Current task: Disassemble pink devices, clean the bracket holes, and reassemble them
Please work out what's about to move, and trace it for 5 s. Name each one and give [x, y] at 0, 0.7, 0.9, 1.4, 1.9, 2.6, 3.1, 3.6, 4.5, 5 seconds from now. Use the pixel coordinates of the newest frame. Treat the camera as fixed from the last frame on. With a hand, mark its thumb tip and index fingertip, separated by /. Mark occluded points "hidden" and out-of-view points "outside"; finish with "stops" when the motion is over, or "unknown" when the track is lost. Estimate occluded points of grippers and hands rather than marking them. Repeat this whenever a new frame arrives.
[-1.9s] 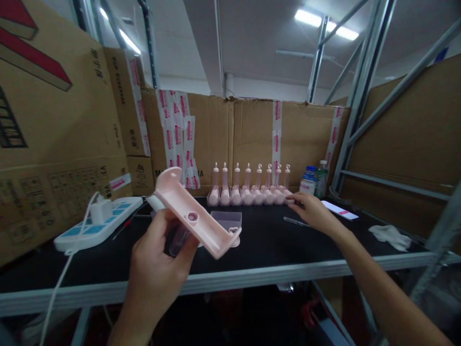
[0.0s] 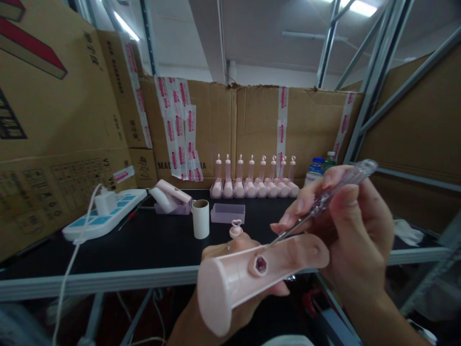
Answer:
pink roller bracket: [258, 269] [256, 268] [258, 267] [260, 269] [263, 264] [262, 258] [252, 247] [257, 246] [275, 186] [281, 199]
clear-handled screwdriver: hidden hidden hidden [307, 203] [307, 205] [298, 205] [314, 172] [282, 223] stops
translucent purple handle: hidden hidden hidden hidden hidden hidden hidden hidden [216, 235] [184, 215]
left hand: [285, 288]/[271, 283] [279, 287]/[273, 279] [284, 288]/[272, 272] [292, 292]/[269, 297] [287, 277]/[276, 280] [279, 275]/[276, 263] [265, 259]/[262, 259] [267, 262]/[261, 264] [231, 227]/[222, 236] [203, 215]/[192, 204]
right hand: [340, 190]/[328, 192] [331, 182]/[316, 189] [333, 182]/[317, 189] [325, 182]/[313, 190] [312, 183]/[304, 190] [304, 184]/[299, 191] [309, 176]/[306, 172] [283, 225]/[279, 225] [296, 188]/[287, 190] [306, 192]/[295, 190]

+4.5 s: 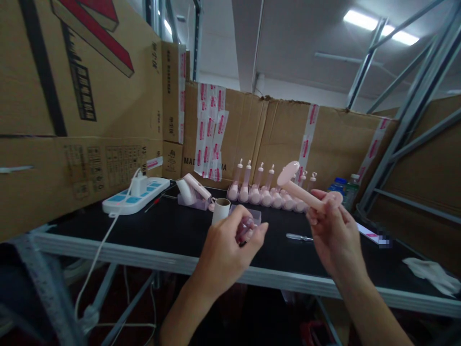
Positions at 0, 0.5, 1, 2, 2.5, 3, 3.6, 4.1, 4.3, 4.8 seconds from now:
pink roller bracket: [306, 195] [305, 209] [304, 215] [298, 221] [298, 219] [277, 197] [261, 195] [255, 198] [254, 199] [253, 203]
white lint roll: [221, 211] [220, 216] [238, 190] [239, 205] [244, 204] [240, 207] [239, 207] [238, 212] stops
translucent purple handle: [246, 230] [209, 207] [225, 179] [228, 188] [247, 174] [246, 187] hidden hidden hidden hidden
left hand: [262, 224]/[251, 232] [226, 211]/[216, 198] [242, 186]/[233, 181] [241, 190]/[232, 187] [260, 175]/[254, 175] [259, 190]/[256, 187] [258, 190]/[255, 186] [255, 202]/[249, 184] [249, 199]/[243, 184] [245, 201]/[241, 188]
right hand: [331, 200]/[318, 201] [335, 207]/[320, 204] [329, 215]/[317, 210] [321, 218]/[311, 214] [323, 216]/[313, 212] [288, 186]/[285, 185] [255, 191]/[257, 189] [246, 193]/[248, 186] [244, 193]/[245, 187] [239, 195]/[238, 190]

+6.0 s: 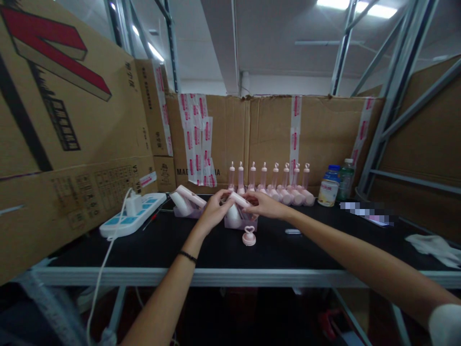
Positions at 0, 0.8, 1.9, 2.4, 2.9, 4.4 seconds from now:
pink roller bracket: [242, 202] [243, 202] [244, 200] [235, 193] [236, 197] [222, 190]
white lint roll: [233, 215] [233, 216] [233, 209] [226, 203] [225, 206] [216, 196]
translucent purple cover tray: [244, 222] [244, 222] [244, 218] [238, 210] [236, 214] [227, 210]
left hand: [235, 200]/[235, 194] [233, 202]/[233, 194] [209, 197]/[207, 187] [176, 210]/[169, 202] unknown
right hand: [243, 213]/[239, 203] [246, 215]/[242, 206] [251, 220]/[250, 208] [243, 206]/[247, 200] [242, 212]/[245, 205] [223, 208]/[225, 192]

